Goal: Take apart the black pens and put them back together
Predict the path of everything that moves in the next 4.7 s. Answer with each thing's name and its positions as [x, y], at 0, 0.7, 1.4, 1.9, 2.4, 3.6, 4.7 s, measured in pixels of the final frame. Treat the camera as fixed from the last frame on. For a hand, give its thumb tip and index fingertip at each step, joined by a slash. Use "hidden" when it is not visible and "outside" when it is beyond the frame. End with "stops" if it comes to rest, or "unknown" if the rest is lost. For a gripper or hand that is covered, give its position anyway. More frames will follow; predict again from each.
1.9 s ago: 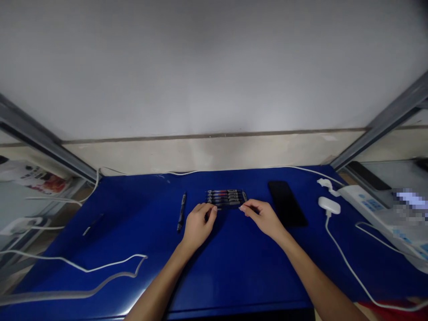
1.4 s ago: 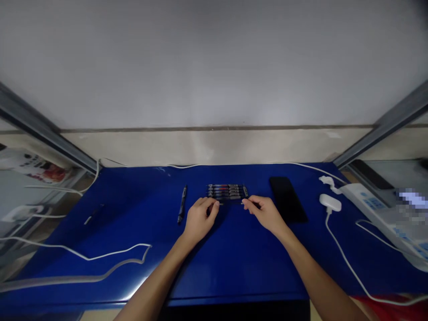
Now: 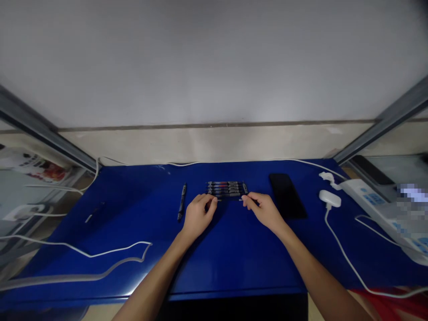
black pen grip section: [245, 188] [245, 188] [245, 188] [245, 188] [244, 188] [244, 197] [244, 197]
left hand: [216, 199]/[217, 204] [216, 199]/[216, 205] [215, 199]/[215, 205] [224, 207]/[222, 212] [220, 203]/[221, 206] [216, 200]/[216, 206] [217, 200]/[216, 207]
right hand: [243, 197]/[244, 207] [241, 200]/[241, 201] [240, 201]/[240, 202] [234, 209]/[233, 210] [250, 192]/[248, 189] [248, 198]/[248, 194] [248, 198]/[248, 194]

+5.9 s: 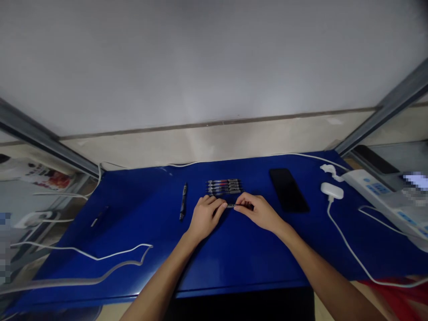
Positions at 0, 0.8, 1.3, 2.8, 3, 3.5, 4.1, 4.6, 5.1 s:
black pen: [229, 206] [230, 207] [232, 209] [232, 208] [232, 207] [227, 208] [241, 200] [252, 201] [263, 196]
left hand: [227, 206]/[226, 206] [230, 211]/[230, 205] [230, 212]/[231, 207] [228, 208]/[226, 210] [229, 209]/[228, 210] [230, 209]/[228, 214] [233, 213]/[235, 213] [233, 211]/[237, 216] [223, 203]/[219, 213]
right hand: [236, 206]/[238, 208] [236, 205]/[241, 217] [233, 211]/[237, 216] [236, 208]/[236, 213] [238, 204]/[242, 215] [237, 203]/[231, 198] [248, 191]/[243, 192] [263, 180]/[259, 197] [282, 176]/[281, 193]

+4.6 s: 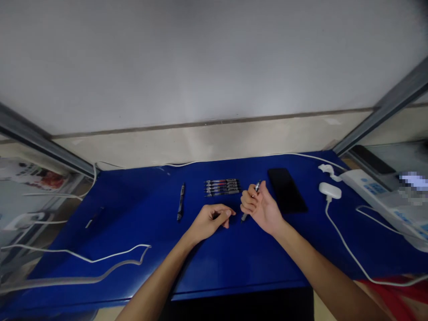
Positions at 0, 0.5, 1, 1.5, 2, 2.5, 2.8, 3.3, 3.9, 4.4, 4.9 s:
black pen: [251, 202] [262, 197] [262, 197] [262, 198] [263, 198] [262, 198] [262, 198] [264, 195] stops
left hand: [231, 211]/[236, 216] [221, 203]/[217, 213] stops
right hand: [262, 180]/[258, 198] [281, 176]/[280, 193] [280, 176]/[280, 194] [278, 177]/[279, 194] [278, 177]/[279, 194] [278, 177]/[279, 194] [278, 176]/[279, 194] [280, 176]/[279, 193] [278, 177]/[279, 194] [280, 178]/[281, 193] [282, 177]/[281, 194]

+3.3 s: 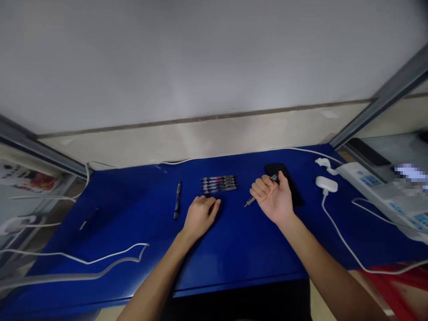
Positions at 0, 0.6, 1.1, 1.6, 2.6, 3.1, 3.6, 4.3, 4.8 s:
black pen: [261, 191] [260, 193] [260, 193] [261, 192] [261, 191] [244, 204] [214, 201] [189, 195] [182, 191]
left hand: [219, 201]/[214, 211] [219, 202]/[215, 210] [219, 202]/[215, 211] [219, 202]/[215, 211] [219, 202]/[216, 210] [231, 216]/[224, 215] [218, 202]/[224, 199] [192, 188]/[187, 199] [188, 192]/[184, 199]
right hand: [277, 171]/[276, 188] [275, 173]/[276, 189] [277, 173]/[278, 189] [279, 172]/[278, 190] [281, 171]/[277, 189] [254, 177]/[248, 191] [231, 203]/[231, 202] [228, 209]/[228, 214] [229, 207]/[228, 213]

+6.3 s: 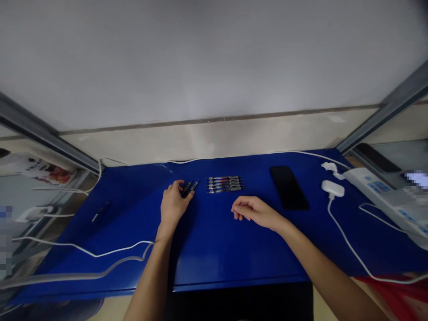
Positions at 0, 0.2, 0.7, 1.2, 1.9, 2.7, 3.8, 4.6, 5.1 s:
black pen: [191, 190] [188, 189] [185, 189] [184, 189] [185, 195] [187, 194] [185, 199] stops
black pen: [186, 188] [185, 188] [181, 189] [181, 189] [182, 191] hidden [181, 199] stops
black pen: [225, 190] [225, 190] [225, 190] [225, 190] [225, 190] [226, 193] [229, 203] [229, 203] [232, 200]
left hand: [191, 191]/[184, 183] [189, 190]/[183, 184] [188, 189]/[182, 184] [187, 190]/[182, 186] [189, 191]/[182, 186] [186, 184]/[181, 181] [225, 207]/[227, 203] stops

